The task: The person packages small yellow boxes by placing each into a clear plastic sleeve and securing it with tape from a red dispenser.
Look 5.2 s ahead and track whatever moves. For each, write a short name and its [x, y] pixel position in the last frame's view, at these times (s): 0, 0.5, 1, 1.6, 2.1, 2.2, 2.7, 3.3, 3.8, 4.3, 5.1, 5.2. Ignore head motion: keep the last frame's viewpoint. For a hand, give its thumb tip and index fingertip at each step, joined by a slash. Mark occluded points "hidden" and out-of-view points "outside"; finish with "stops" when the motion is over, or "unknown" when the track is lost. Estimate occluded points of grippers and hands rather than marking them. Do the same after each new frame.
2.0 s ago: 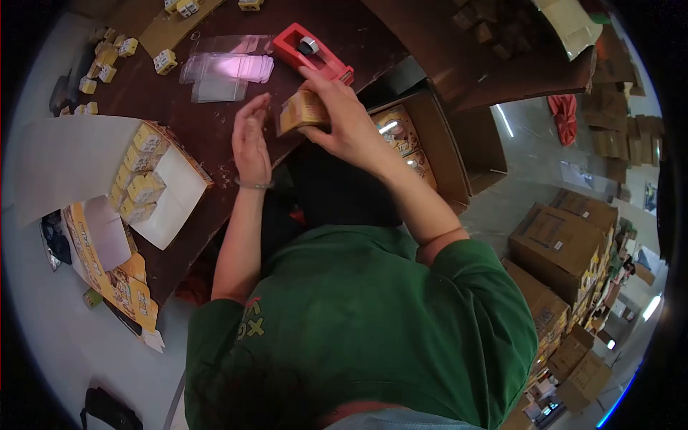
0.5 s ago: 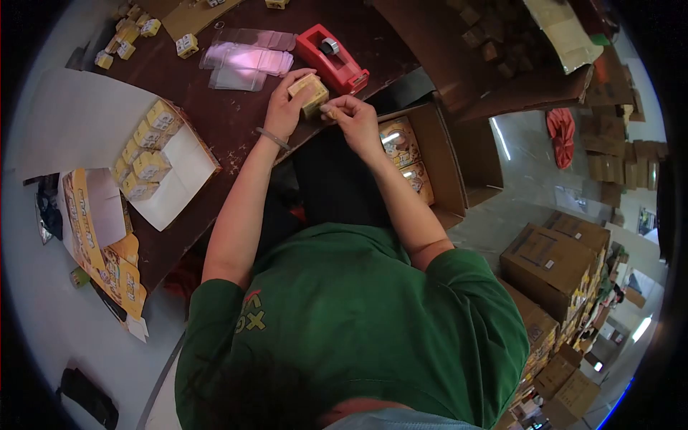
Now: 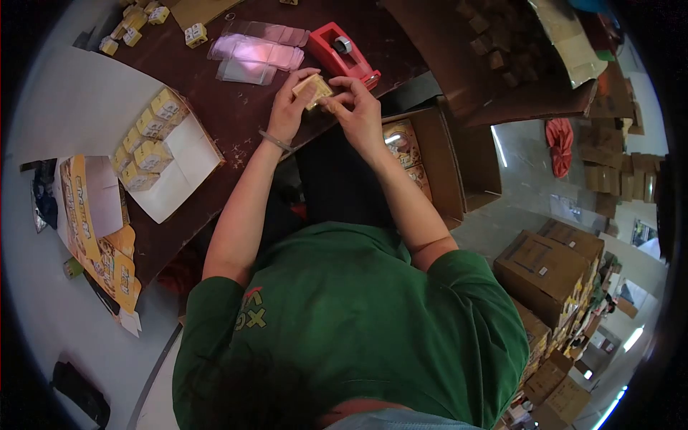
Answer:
clear sleeve filled with yellow boxes: [313, 91] [271, 117] [167, 139] stops
clear plastic sleeve: hidden hidden hidden [265, 43] [271, 192] [280, 180] [295, 204] [288, 210] [280, 161] [267, 152] [302, 202] [296, 204]
left hand: [312, 86]/[317, 73] [228, 128]/[265, 126] [221, 182]/[233, 171] [264, 150]/[276, 141] [271, 193]/[289, 147] [266, 187]/[290, 152] [275, 189]/[302, 177] [290, 219]/[288, 179] [266, 172]/[260, 132] [234, 137]/[249, 137] [276, 145]/[309, 161] [270, 148]/[307, 162]
right hand: [325, 98]/[331, 86] [278, 141]/[267, 98] [236, 52]/[244, 30] [251, 42]/[264, 37] [274, 158]/[272, 143] [283, 161]/[285, 157] [296, 210]/[290, 204] [293, 202]/[281, 191] [284, 179]/[290, 122] [449, 11]/outside [292, 165]/[288, 126] [301, 157]/[285, 119]

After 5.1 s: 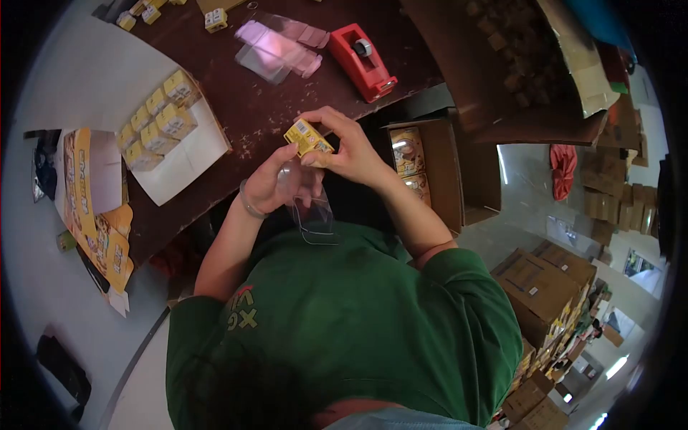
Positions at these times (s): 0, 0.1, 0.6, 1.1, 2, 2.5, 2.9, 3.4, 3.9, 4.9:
clear plastic sleeve: [307, 200] [301, 201] [301, 212] [280, 171] [298, 198] [269, 134] [264, 151] [268, 155] [268, 159] [270, 170]
small yellow printed box: [307, 140] [302, 144] [297, 152] [298, 153] [282, 148] [319, 148] [287, 146] [287, 151] [285, 157] [284, 166]
left hand: [288, 140]/[319, 159] [281, 142]/[317, 161] [278, 151]/[310, 171] [291, 169]/[285, 133] [267, 150]/[284, 132] [217, 129]/[236, 106] [217, 141]/[225, 110] [226, 139]/[240, 117] [226, 146]/[240, 124] [240, 163]/[253, 149]
right hand: [302, 162]/[302, 123] [312, 155]/[300, 115] [323, 172]/[289, 118] [315, 151]/[294, 109] [280, 179]/[270, 138] [333, 164]/[317, 115] [291, 170]/[297, 119] [305, 159]/[299, 131] [297, 176]/[293, 143] [305, 177]/[298, 164]

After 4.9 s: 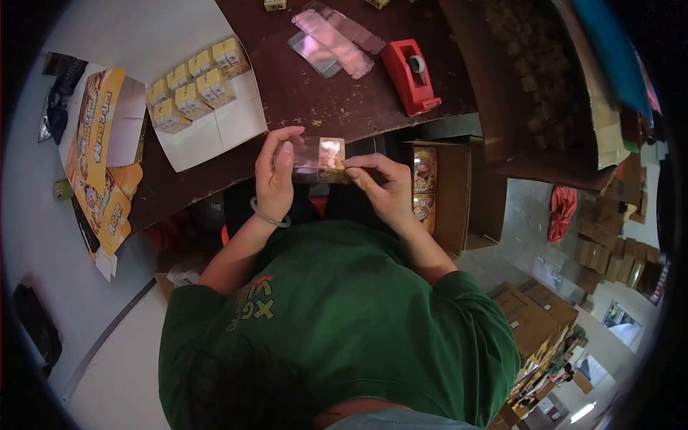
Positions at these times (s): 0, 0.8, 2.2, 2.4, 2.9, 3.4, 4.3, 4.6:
clear plastic sleeve: [316, 159] [324, 102] [316, 120] [315, 120] [320, 121] [321, 132] [353, 108] [391, 109]
small yellow printed box: [331, 158] [320, 105] hidden hidden hidden hidden hidden hidden
pack of mini yellow-and-white cartons: hidden outside [320, 117] [316, 119] [320, 122] [321, 132] [350, 106] [386, 103]
left hand: [288, 145]/[301, 135] [324, 120]/[308, 92] [319, 138]/[312, 105] [304, 115]/[314, 94] [314, 113]/[320, 99] [327, 147]/[319, 115] [353, 116]/[351, 80] [401, 112]/[403, 96]
right hand: [350, 173]/[346, 160] outside [332, 108]/[329, 96] [324, 106]/[320, 92] [322, 115]/[317, 102] [319, 119]/[319, 115] [359, 128]/[355, 100] [434, 95]/[430, 96]

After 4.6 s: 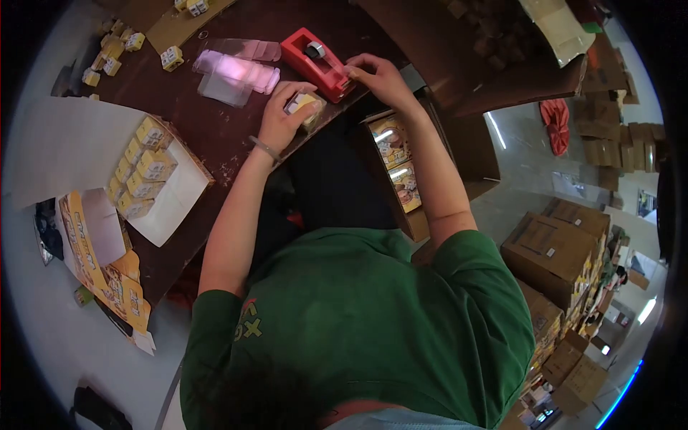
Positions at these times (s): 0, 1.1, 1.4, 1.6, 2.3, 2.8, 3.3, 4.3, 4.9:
clear plastic sleeve: [305, 109] [306, 110] [301, 125] [293, 111] [319, 95] [310, 94] [176, 157] [159, 142] [159, 142]
small yellow printed box: hidden hidden [289, 127] [290, 111] [319, 92] [305, 88] [164, 166] hidden hidden
pack of mini yellow-and-white cartons: [300, 104] [306, 110] [315, 122] hidden hidden hidden [185, 151] [156, 140] [156, 140]
clear plastic sleeve: hidden hidden hidden hidden hidden hidden hidden [222, 67] [252, 187]
left hand: [315, 107]/[313, 90] [304, 101]/[313, 87] [266, 113]/[278, 101] [299, 100]/[298, 79] [328, 96]/[330, 80] [309, 86]/[310, 70] [213, 191]/[228, 178] [228, 181]/[236, 167] [252, 199]/[262, 160]
right hand: [346, 71]/[346, 73] [314, 119]/[316, 98] [306, 133]/[309, 111] [302, 128]/[298, 89] [355, 92]/[354, 92] [326, 117]/[336, 103] [185, 173]/[163, 139] [235, 81]/[248, 64] [261, 177]/[256, 166]

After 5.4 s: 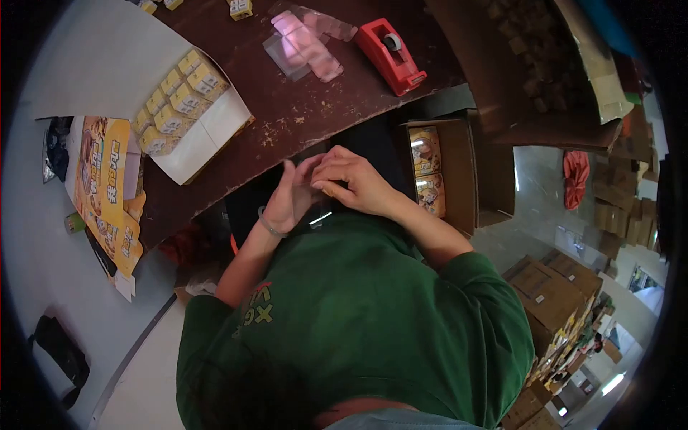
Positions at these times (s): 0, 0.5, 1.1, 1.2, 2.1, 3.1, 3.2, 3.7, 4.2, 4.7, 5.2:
clear plastic sleeve: [313, 185] [306, 195] [315, 160] [318, 140] [340, 143] [334, 144] [296, 120] [292, 120] [285, 122] [283, 128] [283, 130]
small yellow printed box: hidden hidden hidden hidden [455, 25] [346, 83] [397, 65] [310, 113] [300, 116] [299, 125] [297, 125]
left hand: [297, 161]/[325, 155] [297, 193]/[318, 176] [312, 173]/[308, 124] [312, 157]/[306, 113] [313, 100]/[330, 106] [284, 108]/[322, 102] [249, 104]/[289, 91] [237, 112]/[257, 89] [241, 115]/[257, 96] [240, 120]/[254, 98] [234, 123]/[252, 103]
right hand: [321, 187]/[318, 179] [314, 187]/[304, 177] [323, 159]/[315, 144] [324, 157]/[327, 104] [466, 31]/[461, 18] [352, 106]/[360, 59] [402, 78]/[407, 45] [325, 133]/[323, 94] [318, 138]/[315, 98] [321, 138]/[318, 102] [314, 146]/[313, 105]

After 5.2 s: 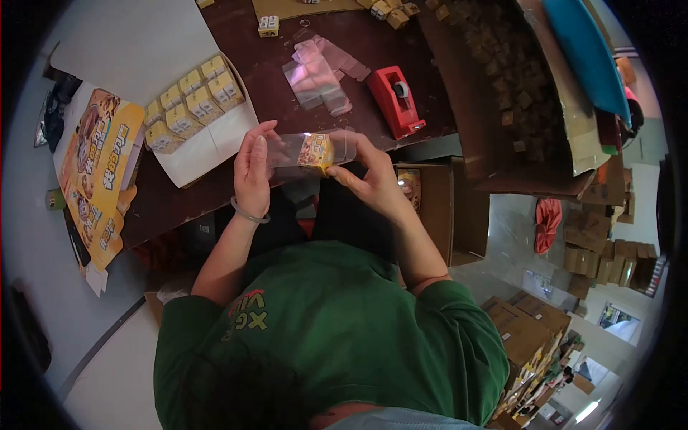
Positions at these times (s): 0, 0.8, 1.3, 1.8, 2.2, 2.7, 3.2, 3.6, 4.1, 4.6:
clear plastic sleeve: [301, 155] [307, 169] [309, 178] [330, 155] [311, 129] [307, 135] [305, 140] stops
small yellow printed box: [316, 153] [328, 170] [288, 169] [322, 169] [307, 131] [305, 137] [302, 142] [296, 145] hidden hidden
pack of mini yellow-and-white cartons: [398, 18] [398, 18] [398, 18] [398, 18] [393, 19] [349, 98] [335, 126] [331, 142] [296, 142] [299, 142]
left hand: [257, 138]/[274, 123] [255, 147]/[278, 129] [263, 148]/[287, 136] [319, 176]/[322, 136] [311, 146]/[298, 122] [309, 153]/[295, 127] [306, 159]/[295, 132] [300, 161]/[288, 133] [300, 161]/[290, 133] [297, 137]/[305, 124]
right hand: [328, 174]/[333, 137] [340, 195]/[354, 144] [328, 202]/[306, 178] [361, 128]/[341, 116] [389, 23]/[396, 14] [340, 112]/[343, 86] [342, 127]/[354, 103] [324, 154]/[331, 134] [298, 155]/[290, 125] [322, 136]/[319, 121]

